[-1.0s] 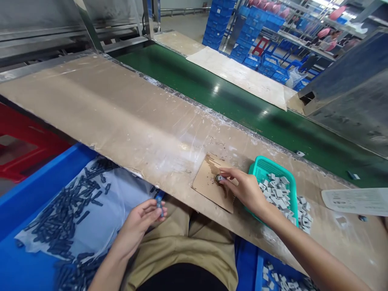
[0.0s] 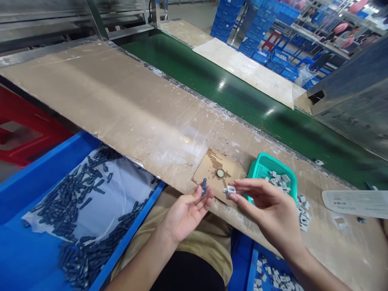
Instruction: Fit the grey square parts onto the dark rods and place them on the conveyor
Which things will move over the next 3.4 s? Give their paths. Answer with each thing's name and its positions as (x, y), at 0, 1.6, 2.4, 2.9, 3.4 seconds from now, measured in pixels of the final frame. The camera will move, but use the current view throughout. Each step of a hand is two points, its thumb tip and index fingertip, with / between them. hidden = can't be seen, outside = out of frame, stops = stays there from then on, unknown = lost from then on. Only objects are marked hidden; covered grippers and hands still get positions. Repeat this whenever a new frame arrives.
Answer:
grey square part: (230, 191) (304, 132) stops
dark rod: (204, 188) (302, 134) stops
grey square part: hidden hidden (278, 166) (223, 170) (228, 178)
dark rod: hidden hidden hidden (155, 201) (201, 195)
right hand: (233, 197)/(235, 183) (280, 152)/(280, 155) (269, 170)/(265, 163) (228, 175)/(221, 169) (234, 184)/(228, 174)

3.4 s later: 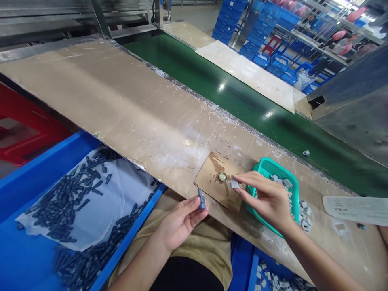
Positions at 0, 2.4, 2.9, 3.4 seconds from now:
grey square part: (235, 184) hidden (310, 137) (310, 137)
dark rod: (202, 199) hidden (306, 136) (306, 136)
right hand: (238, 190)/(233, 179) (293, 133)/(292, 131) (263, 179)/(258, 174) (262, 176)/(260, 167)

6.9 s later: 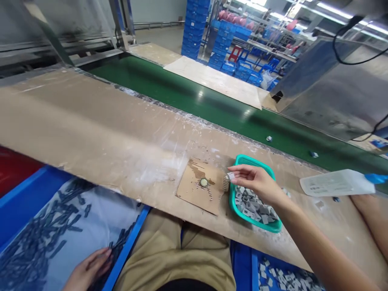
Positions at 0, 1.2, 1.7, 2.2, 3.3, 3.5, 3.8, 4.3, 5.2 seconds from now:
grey square part: (230, 175) (203, 210) (210, 165) (299, 152) stops
dark rod: hidden (180, 218) (201, 168) (297, 150) stops
grey square part: hidden hidden hidden hidden (208, 181) (200, 184) (206, 180) (198, 216) (259, 134)
dark rod: hidden hidden hidden hidden hidden (59, 214) (84, 219) (195, 209) (259, 136)
left hand: (110, 254)/(108, 248) (195, 209)/(196, 207) (179, 197)/(175, 186) (96, 199)/(79, 193) (82, 205)/(71, 209) (80, 213)/(71, 215) (98, 217)/(96, 214) (194, 215)/(193, 209) unknown
right hand: (231, 180)/(228, 173) (206, 218)/(212, 207) (211, 167)/(214, 160) (260, 143)/(260, 141) (212, 183)/(208, 180) (206, 184)/(200, 183) (209, 183)/(208, 180) (204, 219)/(206, 209) (258, 132)/(257, 131)

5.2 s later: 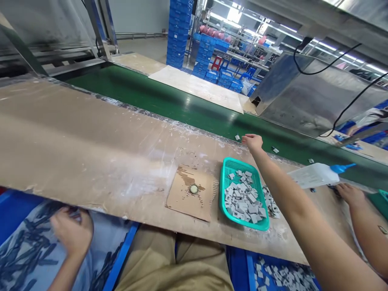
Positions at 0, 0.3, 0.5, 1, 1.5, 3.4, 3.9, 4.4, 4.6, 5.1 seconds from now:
grey square part: hidden hidden (230, 173) (216, 181) (190, 193) (242, 142) stops
dark rod: hidden hidden hidden (92, 216) (96, 259) (241, 144) stops
grey square part: hidden hidden hidden hidden hidden hidden (231, 182) (229, 177) (209, 187) (194, 192)
dark rod: hidden hidden hidden hidden hidden hidden hidden hidden (84, 224) (105, 238)
right hand: (241, 136)/(241, 135) (234, 167)/(236, 167) (231, 175)/(228, 173) (217, 184)/(215, 178) (197, 193)/(191, 191) (238, 172)/(234, 169) (234, 183)/(226, 182) (231, 179)/(221, 173) (212, 191)/(205, 179) (198, 194)/(194, 191)

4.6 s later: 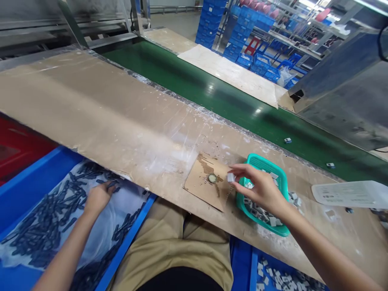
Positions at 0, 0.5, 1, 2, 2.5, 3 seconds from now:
grey square part: (231, 177) (212, 179) (219, 176) (220, 213) (220, 203) (230, 212)
dark rod: (112, 185) (128, 201) (155, 200) (210, 216) (214, 193) (221, 207)
left hand: (118, 186)/(117, 188) (134, 204)/(133, 209) (154, 193)/(162, 208) (198, 217)/(211, 210) (195, 191)/(203, 183) (220, 210)/(221, 201)
right hand: (234, 182)/(228, 169) (217, 182)/(212, 178) (222, 182)/(229, 175) (221, 223)/(245, 212) (228, 212)/(229, 221) (241, 226)/(237, 207)

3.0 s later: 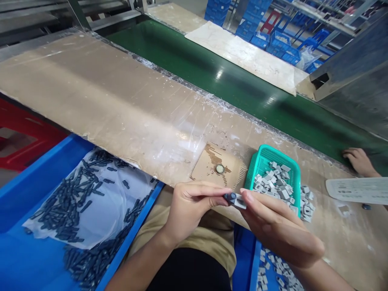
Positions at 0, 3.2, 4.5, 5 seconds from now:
grey square part: hidden (275, 166) (228, 164) (233, 185)
dark rod: hidden hidden (179, 189) (206, 185)
right hand: (250, 216)/(248, 197) (277, 167)/(270, 163) (230, 170)/(234, 161) (234, 188)/(248, 182)

